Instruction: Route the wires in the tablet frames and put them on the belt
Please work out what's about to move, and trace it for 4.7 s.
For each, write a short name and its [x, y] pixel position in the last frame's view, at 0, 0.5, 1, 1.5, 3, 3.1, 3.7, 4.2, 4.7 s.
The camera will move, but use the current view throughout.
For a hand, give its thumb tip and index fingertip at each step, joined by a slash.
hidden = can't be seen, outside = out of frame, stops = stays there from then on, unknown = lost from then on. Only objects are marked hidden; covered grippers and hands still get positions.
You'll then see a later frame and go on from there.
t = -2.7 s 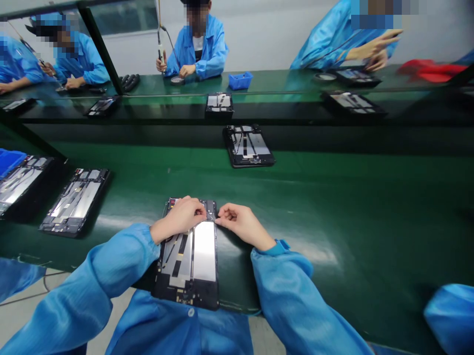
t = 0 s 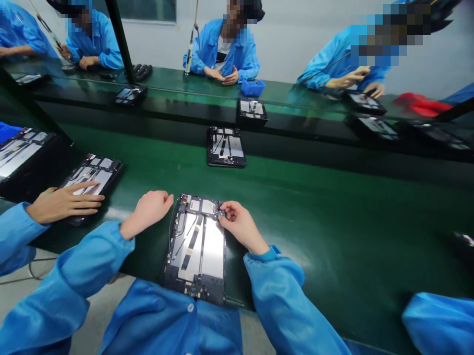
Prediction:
left hand: [176, 199]/[172, 209] [176, 236]/[178, 238] [173, 246]/[171, 237] [173, 240]/[170, 232] [177, 221]/[172, 212] [178, 218]/[172, 209] [188, 209]/[176, 205] [179, 218]/[177, 213] [177, 223]/[178, 214]
right hand: [221, 217]/[221, 210] [177, 247]/[176, 244] [181, 233]/[179, 236] [182, 227]/[180, 230] [186, 204]/[185, 201] [187, 204]/[185, 200] [192, 203]/[189, 202] [227, 226]/[234, 235] [223, 230]/[229, 237]

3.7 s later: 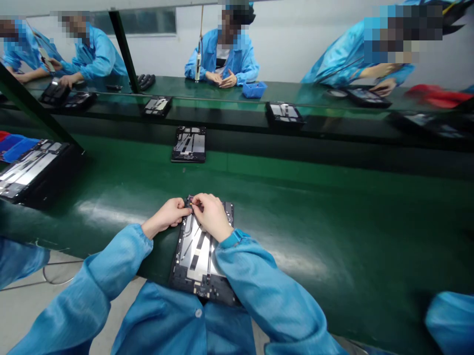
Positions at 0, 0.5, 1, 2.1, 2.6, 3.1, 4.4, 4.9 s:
open black tablet frame with wires: [204, 248] [203, 246] [204, 246] [85, 191] stops
open black tablet frame with wires: [190, 144] [190, 144] [190, 144] [190, 144] [215, 145] [251, 147] [191, 247] [189, 247]
left hand: [194, 211]/[181, 208] [184, 221]/[182, 215] [183, 226]/[184, 217] [142, 156]/[133, 159] unknown
right hand: [197, 205]/[194, 204] [233, 227]/[241, 237] [229, 231]/[235, 239] [220, 209]/[215, 206] [216, 209]/[213, 201] [224, 204]/[222, 198] [205, 194]/[212, 200] [198, 193]/[199, 197]

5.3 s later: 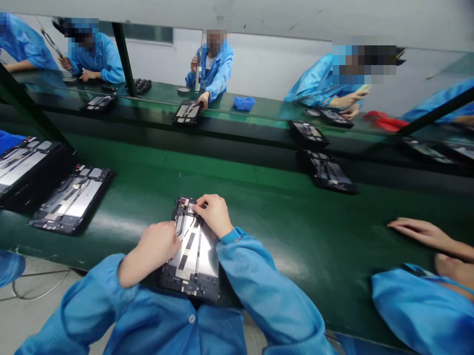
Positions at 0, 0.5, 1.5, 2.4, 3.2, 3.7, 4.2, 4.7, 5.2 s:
left hand: [172, 235]/[172, 238] [167, 224]/[170, 221] [179, 217]/[180, 213] [178, 208]/[179, 212] [180, 209]/[180, 211] [189, 228]/[189, 222] [196, 224]/[196, 220] [214, 218]/[214, 222] [218, 220]/[218, 221]
right hand: [196, 205]/[198, 208] [202, 221]/[199, 222] [201, 224]/[199, 226] [201, 228]/[198, 228] [215, 218]/[215, 216] [215, 226]/[211, 225] [224, 224]/[225, 222] [225, 223]/[227, 222] [224, 219]/[228, 218]

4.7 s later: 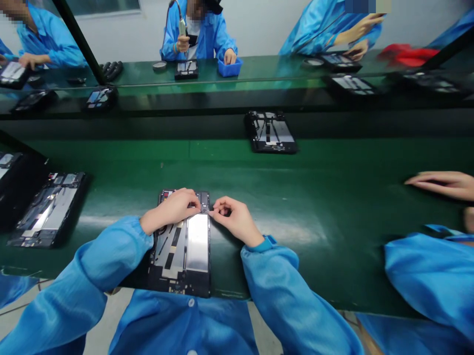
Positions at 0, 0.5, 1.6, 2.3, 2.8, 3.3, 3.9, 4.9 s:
open black tablet frame with wires: [182, 243] [178, 243] [174, 245] [170, 245] [164, 246] [168, 243] stops
left hand: [199, 208]/[199, 212] [202, 210]/[204, 210] [192, 203]/[195, 200] [154, 212]/[154, 218] [149, 212]/[150, 216] [147, 230]/[151, 221] [153, 249]/[150, 240] [154, 234]/[149, 228]
right hand: [210, 212]/[214, 210] [208, 208]/[214, 206] [202, 210]/[205, 205] [203, 201]/[207, 196] [199, 204]/[199, 197] [164, 239]/[163, 241] [156, 225]/[155, 227] [157, 217]/[154, 219]

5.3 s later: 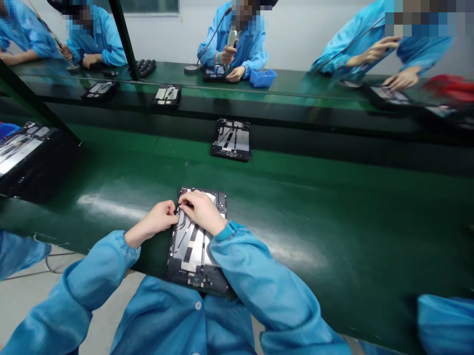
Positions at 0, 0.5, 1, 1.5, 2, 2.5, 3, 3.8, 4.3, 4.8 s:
open black tablet frame with wires: [199, 241] [199, 241] [199, 241] [200, 240] [184, 229] [90, 178] [93, 181] stops
open black tablet frame with wires: [232, 139] [232, 139] [232, 139] [232, 139] [232, 139] [232, 139] [256, 125] [294, 186] [206, 242] [202, 243]
left hand: [176, 220]/[172, 213] [179, 210]/[173, 201] [186, 205]/[175, 200] [181, 201]/[176, 202] [172, 202]/[168, 190] [78, 157]/[77, 152] [195, 143]/[183, 146] [194, 198]/[186, 190] [179, 243]/[177, 240] [182, 242]/[183, 239]
right hand: [182, 206]/[180, 205] [185, 199]/[182, 196] [189, 199]/[185, 197] [230, 202]/[233, 210] [211, 211]/[218, 220] [212, 211]/[214, 218] [215, 209]/[218, 216] [253, 198]/[247, 199] [229, 199]/[226, 199] [210, 201]/[205, 198]

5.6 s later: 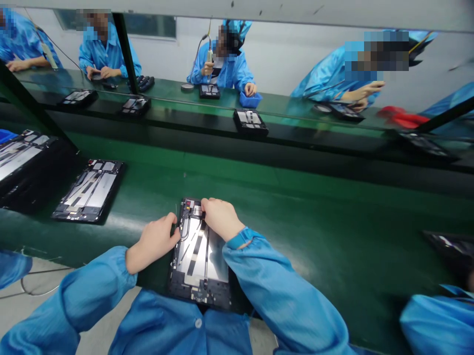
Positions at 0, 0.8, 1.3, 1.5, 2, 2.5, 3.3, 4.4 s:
left hand: [175, 228]/[174, 225] [177, 225]/[178, 218] [175, 226]/[177, 220] [174, 226]/[176, 220] [174, 227]/[176, 221] [177, 225]/[180, 221] [178, 217]/[182, 216] [183, 218]/[183, 216]
right hand: [209, 209]/[205, 209] [208, 211]/[204, 209] [207, 209]/[203, 208] [207, 212]/[203, 209] [205, 208]/[200, 208] [203, 212]/[199, 211] [205, 224]/[198, 221] [204, 227]/[200, 226]

